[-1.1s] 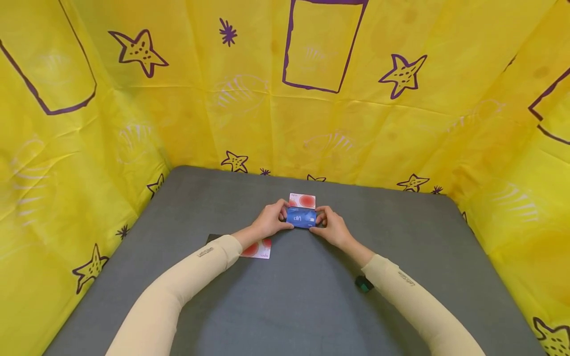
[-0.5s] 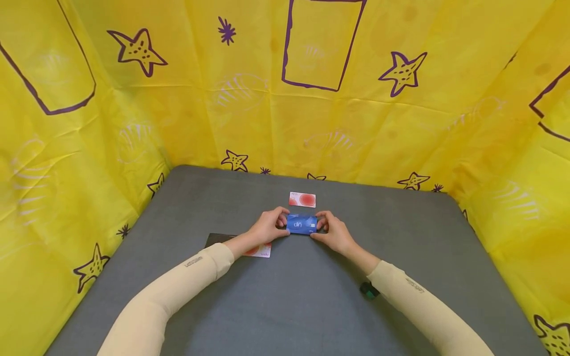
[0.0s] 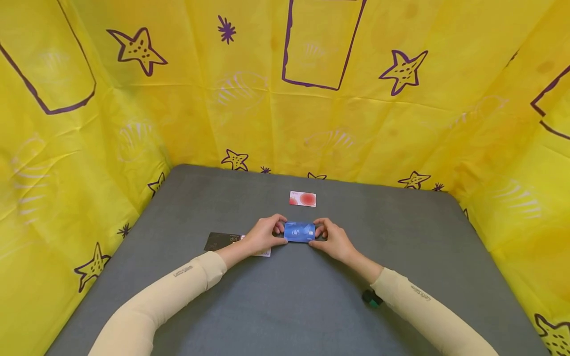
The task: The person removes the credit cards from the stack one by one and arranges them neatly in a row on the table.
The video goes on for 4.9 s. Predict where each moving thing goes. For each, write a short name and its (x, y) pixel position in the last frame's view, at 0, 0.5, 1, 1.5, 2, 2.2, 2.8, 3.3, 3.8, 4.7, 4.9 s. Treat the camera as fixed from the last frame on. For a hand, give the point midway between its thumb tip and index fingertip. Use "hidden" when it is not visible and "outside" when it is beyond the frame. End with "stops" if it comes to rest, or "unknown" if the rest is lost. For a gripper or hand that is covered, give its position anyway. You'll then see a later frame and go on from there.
blue credit card: (299, 232) (298, 237) (295, 244) (291, 247) stops
left hand: (284, 233) (282, 239) (278, 246) (274, 250) stops
right hand: (309, 235) (308, 240) (304, 247) (300, 252) stops

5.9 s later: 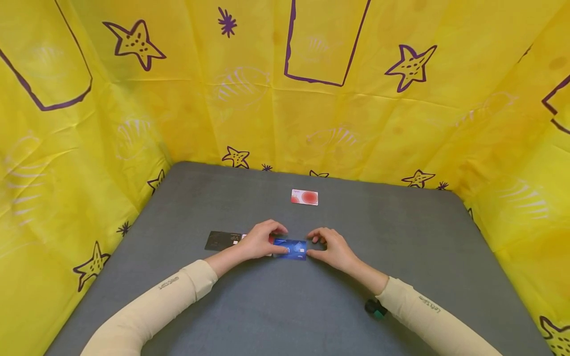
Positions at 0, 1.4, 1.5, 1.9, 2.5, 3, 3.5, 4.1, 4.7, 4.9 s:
left hand: (284, 243) (292, 226) (292, 224) (291, 217) (292, 207) (292, 203) (291, 200) stops
right hand: (304, 247) (310, 230) (310, 228) (312, 223) (314, 215) (316, 209) (315, 204) stops

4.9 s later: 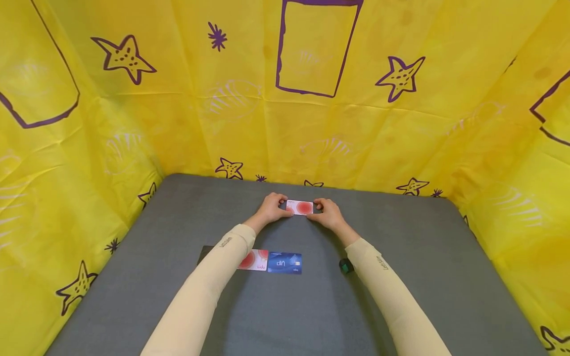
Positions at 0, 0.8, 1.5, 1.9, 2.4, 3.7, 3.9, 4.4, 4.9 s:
red and white credit card: (300, 208) (300, 207) (300, 207) (300, 206) (300, 207) (301, 217) (302, 218) (304, 224) (307, 232)
left hand: (287, 208) (287, 207) (287, 206) (288, 207) (287, 207) (287, 217) (287, 219) (289, 225) (292, 233)
right hand: (308, 210) (308, 210) (308, 209) (308, 209) (308, 210) (310, 220) (311, 222) (314, 228) (317, 236)

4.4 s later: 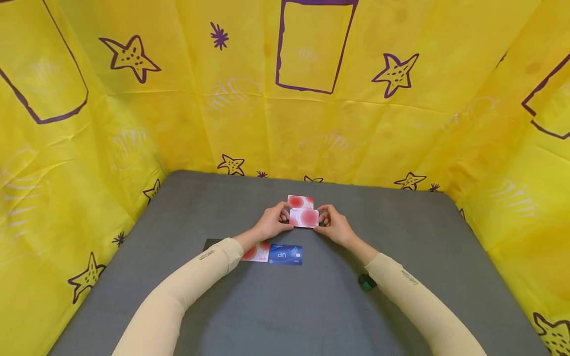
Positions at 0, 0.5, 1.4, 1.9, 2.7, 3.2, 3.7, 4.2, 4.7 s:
red and white credit card: (304, 218) (307, 225) (313, 239) (318, 245) (320, 254) stops
left hand: (289, 219) (292, 226) (299, 241) (303, 247) (304, 256) stops
right hand: (314, 221) (317, 229) (325, 244) (328, 250) (330, 259) stops

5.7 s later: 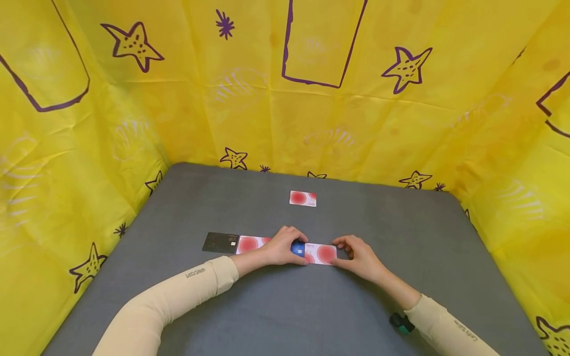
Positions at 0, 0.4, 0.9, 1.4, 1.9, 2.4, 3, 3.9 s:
left hand: (304, 255) (302, 251) (298, 245) (294, 237) (292, 232) (290, 226) (291, 219) (291, 207)
right hand: (330, 256) (328, 252) (323, 246) (320, 240) (316, 236) (313, 231) (314, 223) (314, 213)

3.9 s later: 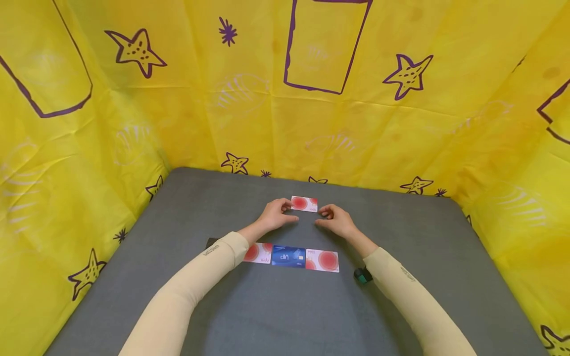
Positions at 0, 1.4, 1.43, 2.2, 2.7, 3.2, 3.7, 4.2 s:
right hand: (315, 218) (315, 206) stops

